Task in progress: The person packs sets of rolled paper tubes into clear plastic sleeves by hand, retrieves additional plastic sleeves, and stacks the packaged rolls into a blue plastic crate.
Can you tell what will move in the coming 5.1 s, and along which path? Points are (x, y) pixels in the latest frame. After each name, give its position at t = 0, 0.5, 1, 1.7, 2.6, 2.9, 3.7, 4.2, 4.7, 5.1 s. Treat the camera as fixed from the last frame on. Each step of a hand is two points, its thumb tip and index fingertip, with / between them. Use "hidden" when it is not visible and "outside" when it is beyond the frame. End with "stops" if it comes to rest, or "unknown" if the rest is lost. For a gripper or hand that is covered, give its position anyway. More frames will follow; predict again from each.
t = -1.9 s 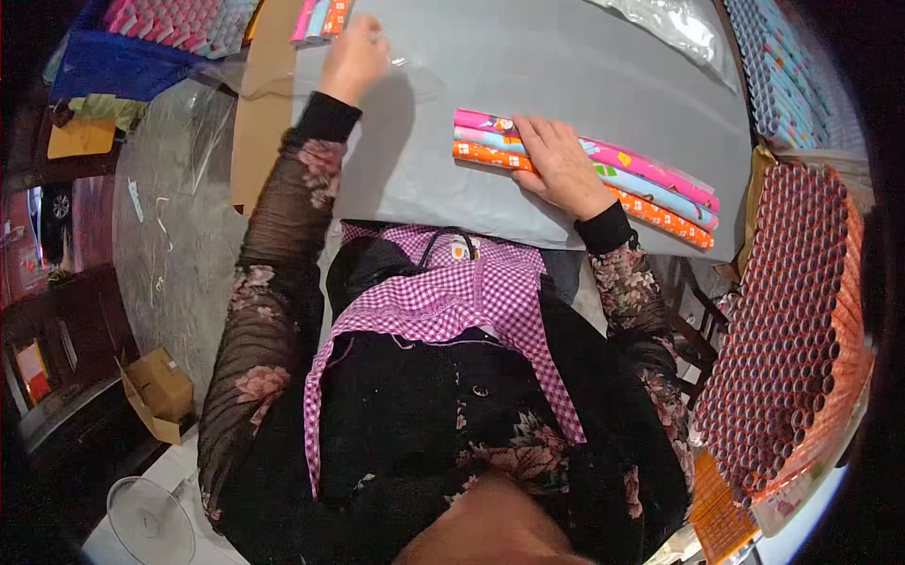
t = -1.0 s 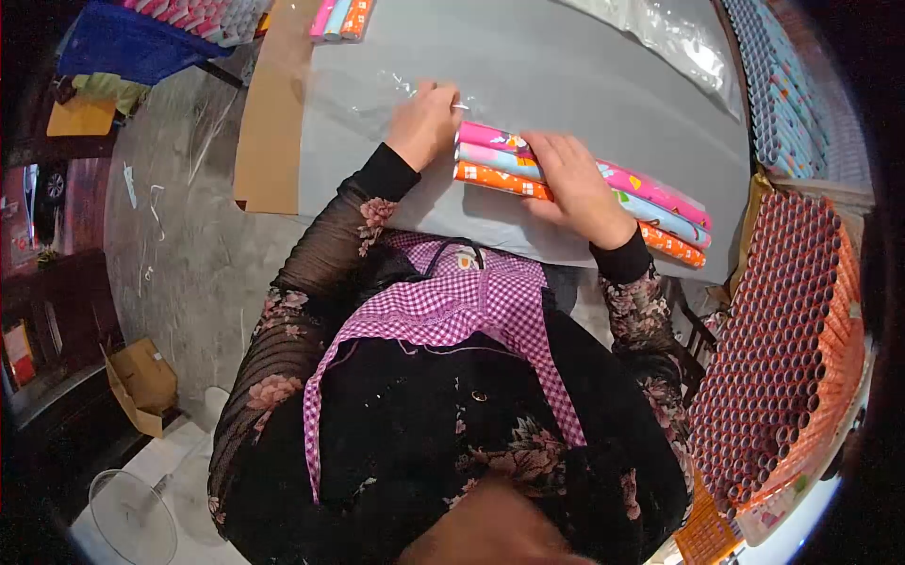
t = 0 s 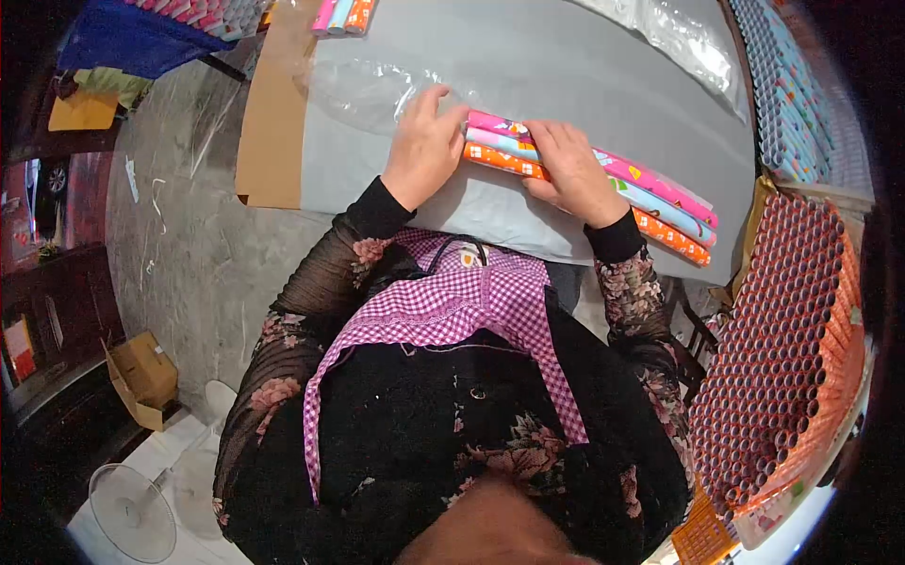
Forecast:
bundle of pink, blue and orange paper rolls: (602, 178) (603, 174) (600, 165) (607, 167) (577, 152) (585, 159) (588, 155) (571, 162) (565, 159) (559, 154)
clear plastic sleeve: (362, 90) (360, 89) (361, 92) (375, 89) (328, 89) (338, 95) (360, 85) (341, 113) (360, 112) (361, 113)
left hand: (457, 130)/(462, 113) (448, 131)/(454, 98) (454, 136)/(460, 95) (492, 124)/(509, 81) (422, 132)/(426, 83) (433, 135)/(462, 97) (463, 136)/(458, 138) (479, 138)/(457, 115) (476, 122)/(472, 120) (475, 127)/(469, 125)
right hand: (533, 178)/(528, 123) (533, 171)/(530, 116) (528, 155)/(525, 105) (524, 154)/(520, 109) (501, 145)/(488, 97) (502, 152)/(489, 103) (512, 136)/(506, 91) (492, 150)/(487, 100) (491, 150)/(484, 92) (482, 158)/(484, 96)

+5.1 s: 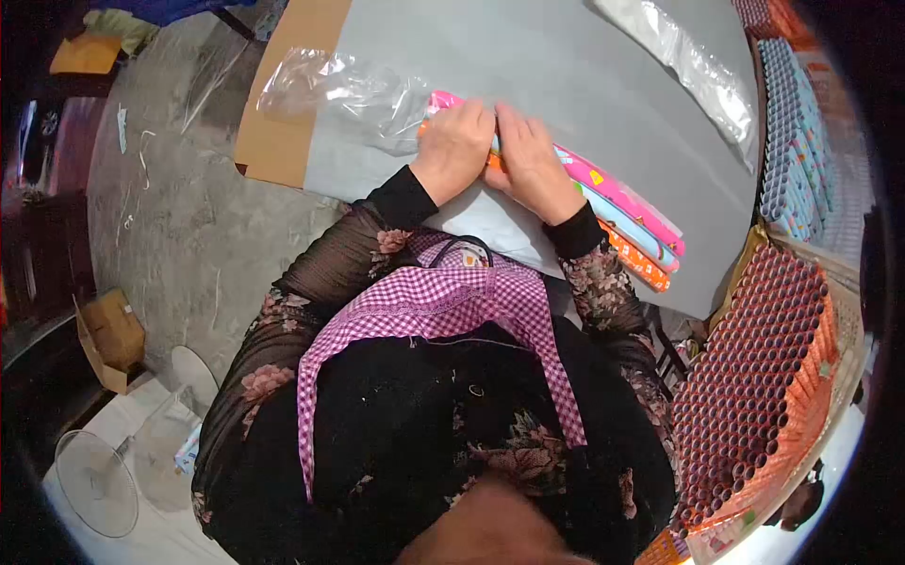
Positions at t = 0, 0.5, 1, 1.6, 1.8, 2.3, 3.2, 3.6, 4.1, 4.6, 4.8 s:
bundle of pink, blue and orange paper rolls: (563, 175) (566, 182) (536, 153) (520, 143) (503, 131) (464, 82) (473, 106) (457, 89) (451, 78) (465, 91) (463, 96)
clear plastic sleeve: (371, 99) (374, 105) (410, 101) (419, 91) (435, 95) (413, 53) (438, 79) (446, 79) (451, 78) (465, 91) (466, 98)
left hand: (485, 133)/(479, 130) (496, 136)/(494, 133) (543, 165)/(542, 155) (533, 164)/(533, 154) (552, 180)/(549, 172) (535, 150)/(535, 136) (556, 194)/(554, 183) (580, 217)/(576, 203) (588, 227)/(585, 215) (593, 240)/(589, 230) (584, 233)/(582, 228)
right hand: (486, 164)/(500, 104) (573, 216)/(588, 158) (525, 177)/(537, 133) (598, 247)/(626, 195) (580, 239)/(606, 189) (524, 152)/(539, 114) (567, 250)/(596, 203) (574, 227)/(580, 189) (605, 203)/(576, 189) (590, 220)/(578, 206) (592, 226)/(580, 212)

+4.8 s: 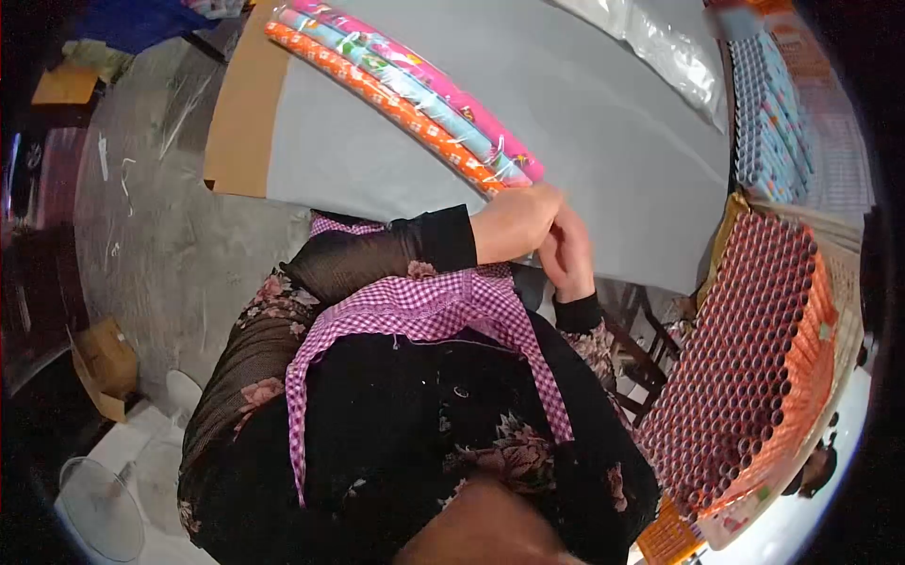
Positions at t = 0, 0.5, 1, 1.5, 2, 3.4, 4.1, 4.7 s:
bundle of pink, blue and orange paper rolls: (416, 93) (410, 82) (412, 87) (402, 83) (400, 82) (410, 82) (414, 83) (393, 84)
left hand: (551, 216)/(548, 212) (500, 184)/(515, 127) (497, 198)/(527, 128) (492, 193)/(519, 122) (509, 195)/(528, 129) (517, 191)/(542, 115) (515, 192)/(542, 118) (505, 193)/(537, 118)
right hand: (559, 209)/(545, 196) (552, 210)/(540, 195) (592, 191)/(562, 177) (597, 186)/(561, 180) (597, 171)/(551, 165) (580, 172)/(567, 174) (572, 214)/(570, 166) (575, 189)/(564, 194)

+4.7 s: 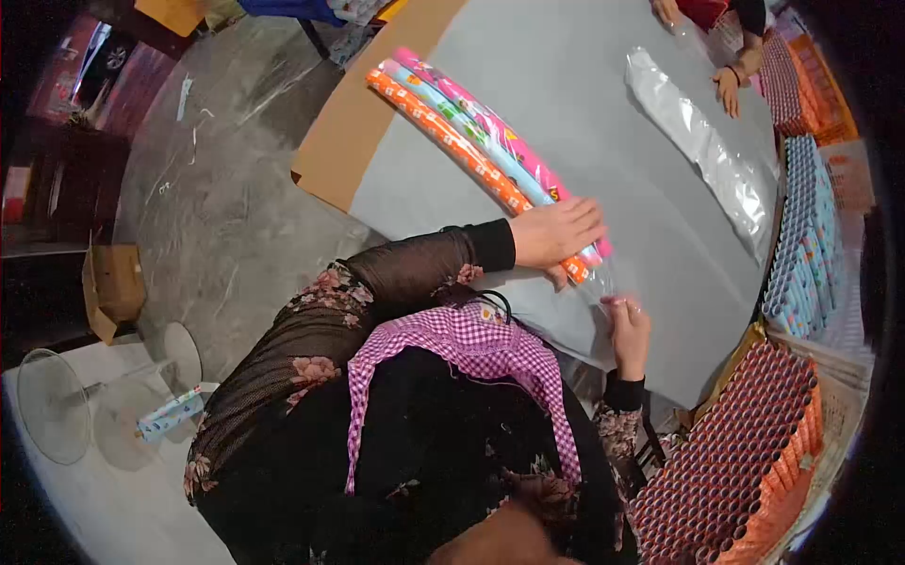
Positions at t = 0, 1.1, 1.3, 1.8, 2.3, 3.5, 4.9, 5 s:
bundle of pink, blue and orange paper rolls: (489, 158) (509, 181) (501, 173) (493, 172) stops
clear plastic sleeve: (506, 172) (526, 198) (518, 192) (506, 186) stops
left hand: (556, 286)/(602, 227) (514, 225)/(546, 154) (513, 231)/(543, 164) (512, 245)/(545, 178) stops
right hand: (616, 297)/(605, 299) (618, 325)/(614, 318) (618, 320)/(612, 300) (606, 292)/(600, 301) (609, 286)/(614, 299) (601, 297)/(599, 304) (583, 309)/(585, 316) (584, 306)/(589, 317)

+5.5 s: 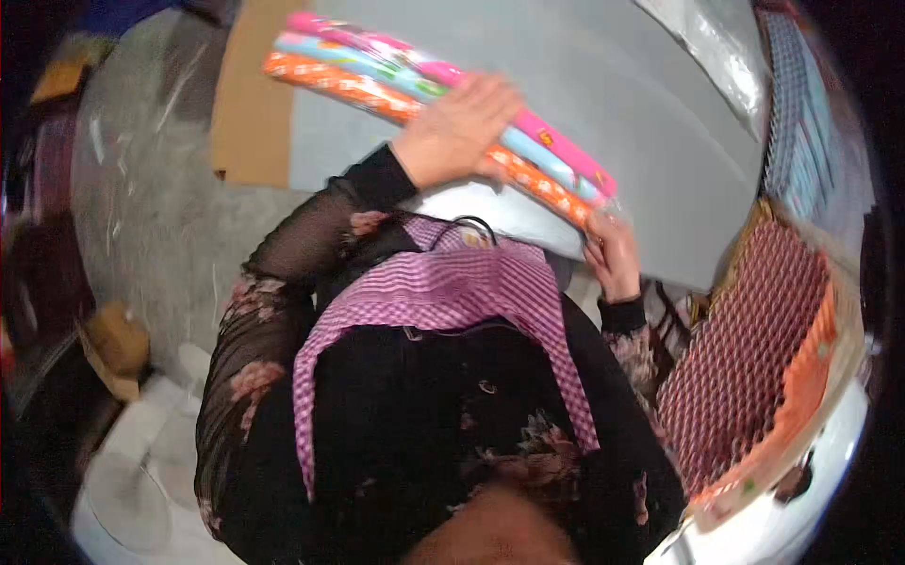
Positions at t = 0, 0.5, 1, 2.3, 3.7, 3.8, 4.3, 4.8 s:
bundle of pink, blue and orange paper rolls: (447, 105) (455, 98) (469, 92) (465, 99) (467, 90) (457, 90) (442, 83) (439, 84)
clear plastic sleeve: (467, 114) (486, 113) (507, 112) (480, 106) (485, 100) (474, 99) (459, 90) (455, 90)
left hand: (503, 180)/(517, 99) (492, 152)/(506, 73) (491, 150)/(508, 71) (290, 31)/(284, 18) (516, 146)/(526, 77) (518, 148)/(525, 77) (525, 150)/(532, 83) (526, 152)/(532, 83)
right hand: (594, 213)/(596, 226) (625, 202)/(613, 205) (677, 232)/(669, 226) (604, 164)/(608, 161) (632, 174)/(632, 167) (620, 167)/(619, 163) (612, 154)/(610, 166) (615, 170)/(614, 179)

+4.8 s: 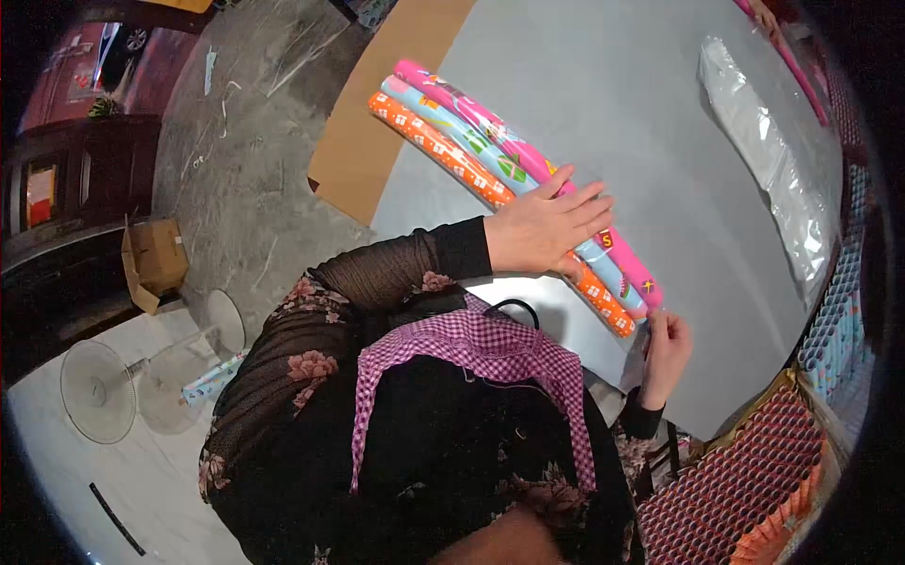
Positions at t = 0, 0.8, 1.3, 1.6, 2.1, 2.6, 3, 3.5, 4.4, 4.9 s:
bundle of pink, blue and orange paper rolls: (526, 184) (533, 184) (533, 194) (537, 201) (538, 204) (541, 211) (534, 203) (523, 192) (530, 187) (532, 201)
clear plastic sleeve: (539, 195) (545, 195) (551, 210) (555, 218) (557, 220) (556, 224) (546, 206) (536, 204) (538, 196) (539, 207)
left hand: (577, 279)/(607, 216) (578, 277)/(609, 218) (575, 268)/(607, 211) (571, 275)/(609, 211) (571, 284)/(608, 218) (567, 282)/(610, 214) (557, 289)/(604, 215) (551, 290)/(599, 218) (556, 289)/(599, 221) (561, 281)/(607, 220)
right hand: (655, 314)/(651, 321) (647, 310)/(644, 324) (631, 330)/(631, 327) (626, 328)/(622, 329) (628, 324)/(622, 331) (628, 339)/(672, 317) (647, 337)/(650, 332) (634, 350)/(662, 317) (642, 309)/(637, 320) (623, 338)/(674, 310)

